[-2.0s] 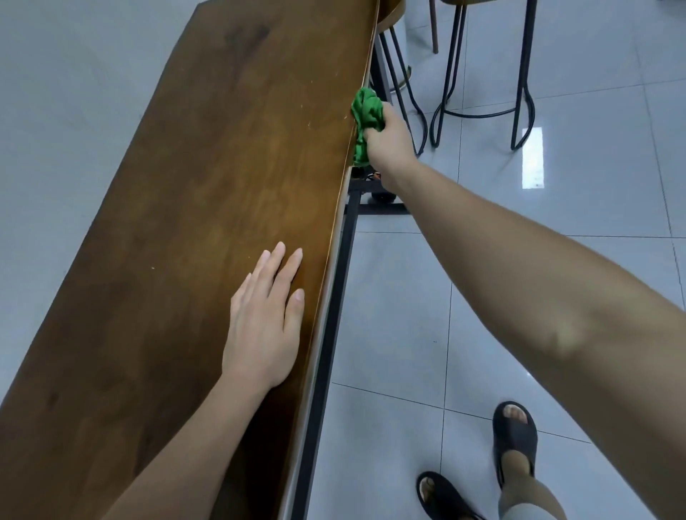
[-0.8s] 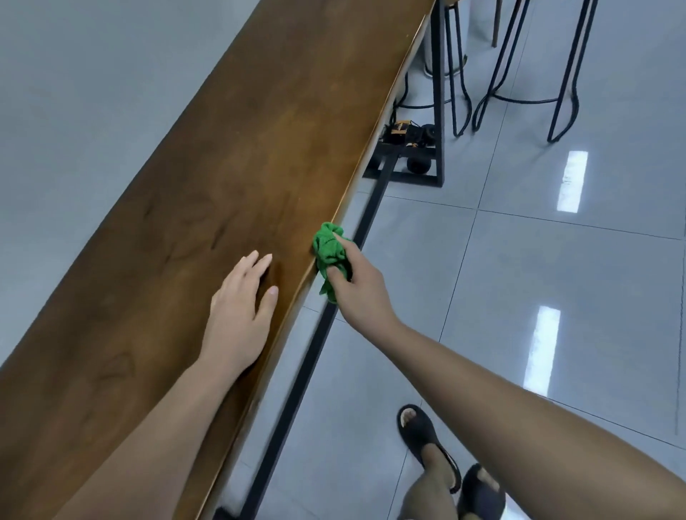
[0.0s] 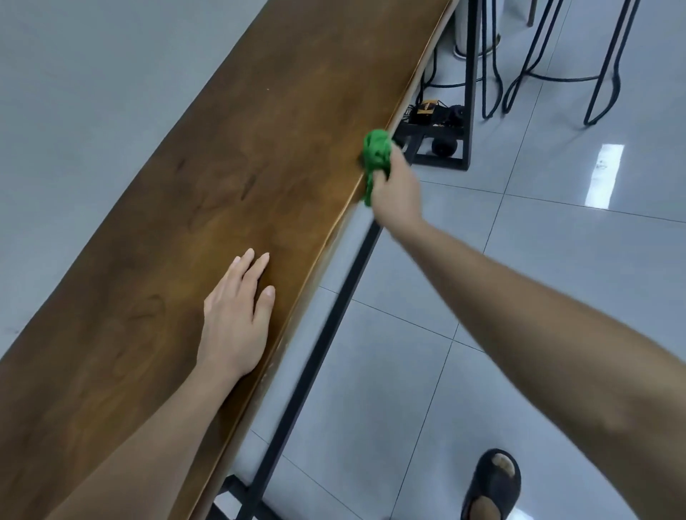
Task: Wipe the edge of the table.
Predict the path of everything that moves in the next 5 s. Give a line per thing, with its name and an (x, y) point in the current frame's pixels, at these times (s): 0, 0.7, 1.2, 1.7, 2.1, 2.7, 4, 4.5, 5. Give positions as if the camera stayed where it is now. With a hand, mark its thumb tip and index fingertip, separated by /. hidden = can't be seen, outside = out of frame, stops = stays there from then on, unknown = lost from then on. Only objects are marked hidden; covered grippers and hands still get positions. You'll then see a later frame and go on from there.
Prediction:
green cloth: (376, 159) (276, 378) (308, 303) (374, 166) (282, 364) outside (223, 466) outside (247, 434)
left hand: (269, 281)/(262, 253) (266, 285)/(263, 255) (267, 283)/(262, 253) (270, 282)/(262, 253) (252, 295)/(247, 264) outside outside outside outside
right hand: (379, 176)/(383, 146) (282, 403)/(278, 355) (313, 321)/(315, 279) (381, 193)/(376, 157) (290, 388)/(282, 339) outside (229, 504)/(229, 438) outside (259, 475)/(258, 408)

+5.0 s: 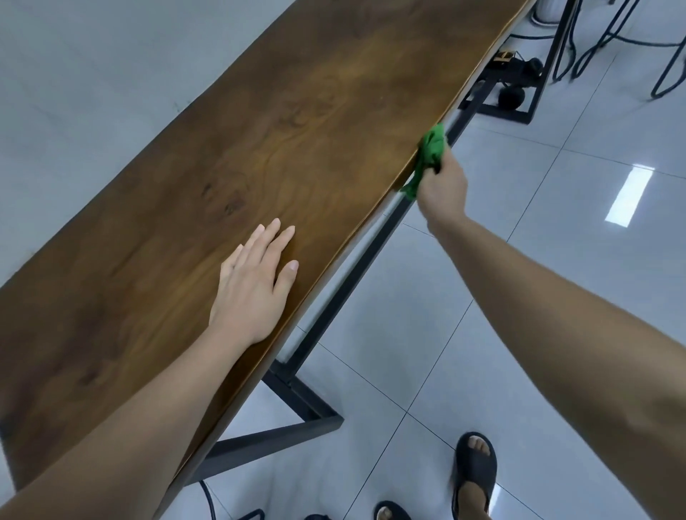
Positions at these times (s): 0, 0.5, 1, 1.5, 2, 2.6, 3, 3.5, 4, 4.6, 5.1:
green cloth: (428, 155) (366, 232) (244, 409) (186, 495) (329, 270) outside outside (259, 388) (125, 508) outside outside
left hand: (293, 256)/(288, 224) (292, 257)/(287, 226) (181, 384)/(183, 349) (115, 456)/(115, 413) (100, 469)/(112, 412) (112, 458)/(113, 414) (109, 460)/(110, 413) (115, 454)/(107, 409) (26, 515)/(43, 469) outside outside
right hand: (435, 184)/(436, 141) (367, 259)/(377, 209) (246, 433)/(256, 383) (193, 512)/(199, 455) (334, 305)/(340, 252) outside outside (271, 407)/(260, 382) (143, 498)/(103, 479) outside outside

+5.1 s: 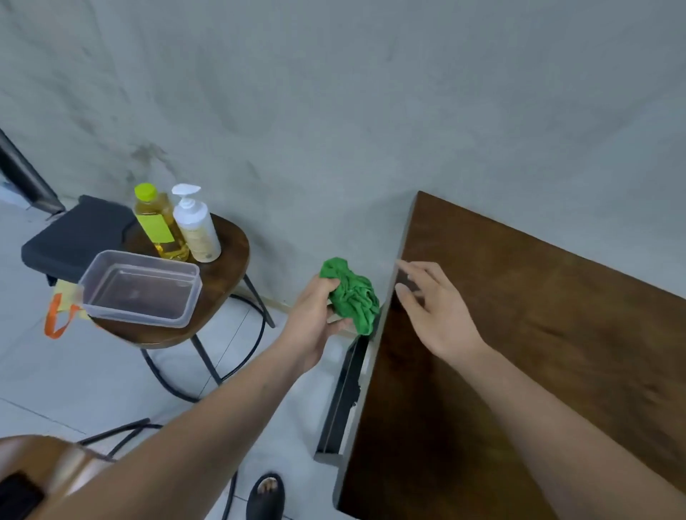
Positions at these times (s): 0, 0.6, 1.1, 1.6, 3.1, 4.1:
green cloth: (352, 295) (393, 219) (403, 214) (372, 335) (402, 223) (431, 242)
left hand: (335, 284)/(347, 276) (388, 211)/(390, 209) (407, 205)/(407, 204) (375, 332)/(378, 325) (404, 215)/(404, 220) (431, 245)/(426, 233)
right hand: (401, 287)/(399, 262) (433, 238)/(444, 223) (432, 237)/(443, 222) (433, 244)/(440, 228) (420, 271)/(419, 252) (453, 280)/(461, 260)

